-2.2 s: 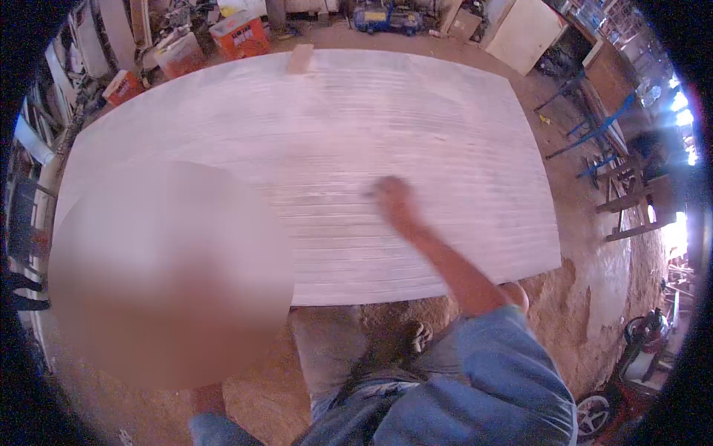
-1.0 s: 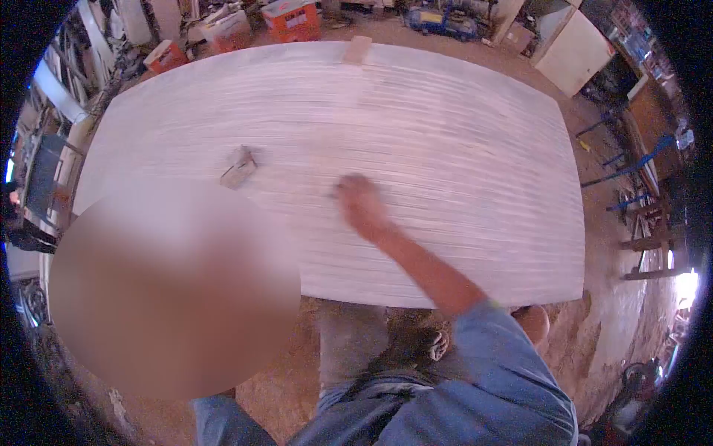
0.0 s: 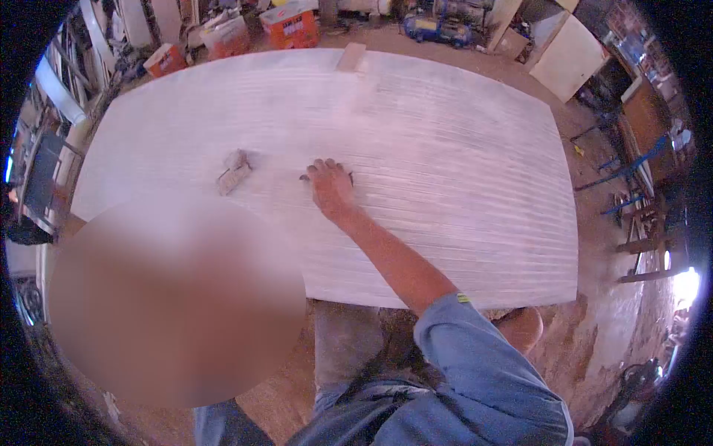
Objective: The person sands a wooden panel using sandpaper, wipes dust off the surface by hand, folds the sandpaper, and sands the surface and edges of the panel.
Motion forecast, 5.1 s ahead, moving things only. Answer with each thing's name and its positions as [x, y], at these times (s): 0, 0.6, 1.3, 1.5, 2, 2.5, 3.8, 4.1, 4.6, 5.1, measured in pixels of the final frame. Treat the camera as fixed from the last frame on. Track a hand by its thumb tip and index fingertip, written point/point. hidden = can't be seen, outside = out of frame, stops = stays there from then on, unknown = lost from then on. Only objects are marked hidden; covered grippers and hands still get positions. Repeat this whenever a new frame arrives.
folded piece of sandpaper: [312, 177] [437, 180] [522, 198] [399, 178] [542, 206] [400, 176] [473, 173] [370, 156] [497, 254] hidden
left hand: [231, 234]/[223, 220] [222, 235]/[214, 217] [223, 234]/[214, 219] [227, 236]/[217, 221] [228, 235]/[219, 220] [229, 237]/[222, 221] [228, 237]/[220, 222] [228, 237]/[219, 223] [255, 238]/[246, 221] [482, 317]/[482, 303]
right hand: [322, 180]/[322, 176] [439, 189]/[437, 175] [516, 205]/[512, 195] [408, 183]/[405, 177] [534, 211]/[531, 198] [410, 180]/[404, 173] [479, 180]/[476, 174] [382, 162]/[377, 153] [501, 256]/[496, 251] [485, 321]/[485, 308]

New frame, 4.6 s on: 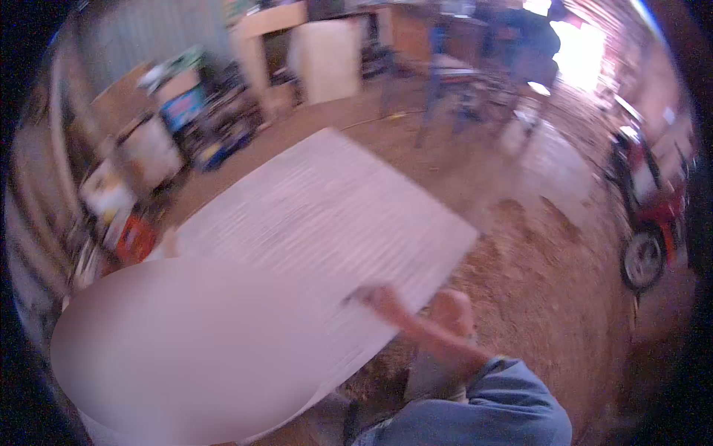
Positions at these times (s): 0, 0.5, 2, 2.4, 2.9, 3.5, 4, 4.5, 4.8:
folded piece of sandpaper: [354, 297] hidden [307, 316] [302, 314] [360, 266] [424, 202] [421, 202] [297, 314] [389, 236]
left hand: [214, 415]/[200, 409] [351, 367]/[350, 354] [320, 316]/[314, 311] [306, 317]/[306, 305] [360, 269]/[358, 261] [418, 215]/[419, 204] [416, 212]/[419, 203] [310, 312]/[309, 302] [386, 246]/[388, 239]
right hand: [358, 296]/[353, 295] [362, 364]/[359, 353] [394, 351]/[386, 336] [464, 239]/[464, 228] [446, 211]/[450, 211] [448, 209]/[452, 212] [447, 207]/[450, 213] [446, 210]/[450, 215] [449, 207]/[453, 206]

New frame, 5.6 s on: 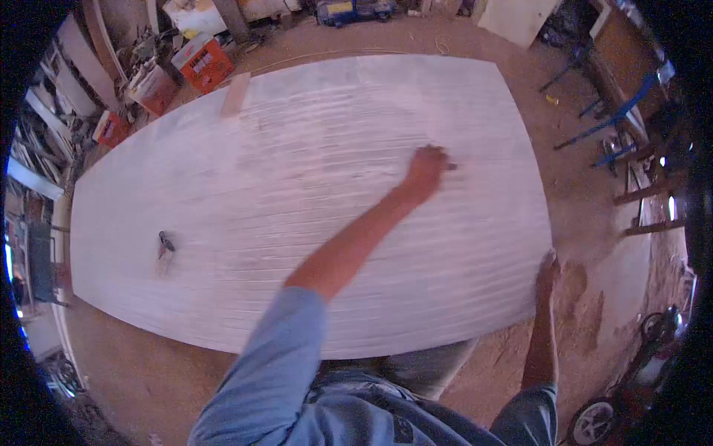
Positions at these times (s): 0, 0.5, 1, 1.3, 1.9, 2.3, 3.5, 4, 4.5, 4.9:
folded piece of sandpaper: [447, 165] [259, 181] [294, 179] [288, 181] [325, 175] [435, 165] [266, 176] [239, 180] [413, 154] [342, 163]
left hand: [436, 172]/[438, 169] [264, 187]/[271, 182] [295, 182]/[302, 177] [289, 187]/[293, 178] [329, 180]/[334, 175] [422, 173]/[428, 166] [269, 179]/[275, 173] [250, 181]/[252, 176] [409, 159]/[414, 157] [347, 169]/[352, 163]

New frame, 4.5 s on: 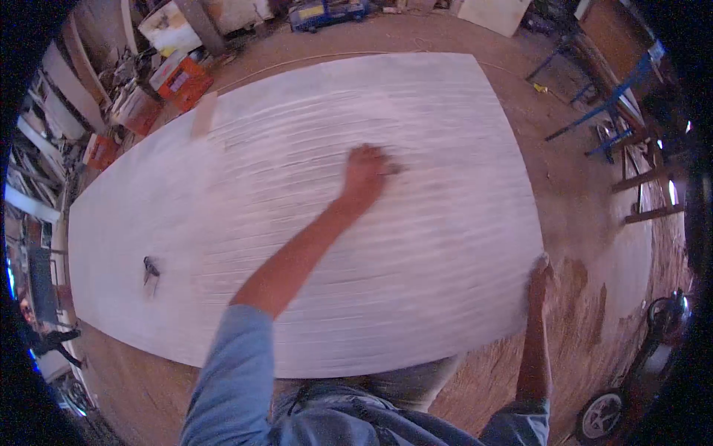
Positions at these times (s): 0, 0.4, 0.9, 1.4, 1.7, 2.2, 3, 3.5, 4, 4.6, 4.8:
folded piece of sandpaper: [389, 168] [315, 184] [411, 160] [417, 159] [384, 161] [379, 162] [415, 158] [281, 170] [326, 163] [392, 152] [235, 174]
left hand: [385, 174]/[391, 171] [321, 190]/[325, 183] [391, 168]/[400, 162] [405, 164]/[418, 157] [369, 169]/[385, 161] [365, 175]/[373, 166] [398, 164]/[408, 156] [289, 174]/[292, 166] [318, 169]/[331, 161] [376, 160]/[376, 152] [245, 178]/[249, 172]
right hand: [547, 260]/[549, 261] [547, 259]/[546, 258] [546, 258]/[549, 259] [546, 262]/[549, 260] [545, 262]/[553, 259] [549, 262]/[561, 262] [543, 272]/[551, 257] [539, 272]/[543, 258] [545, 268]/[545, 255] stops

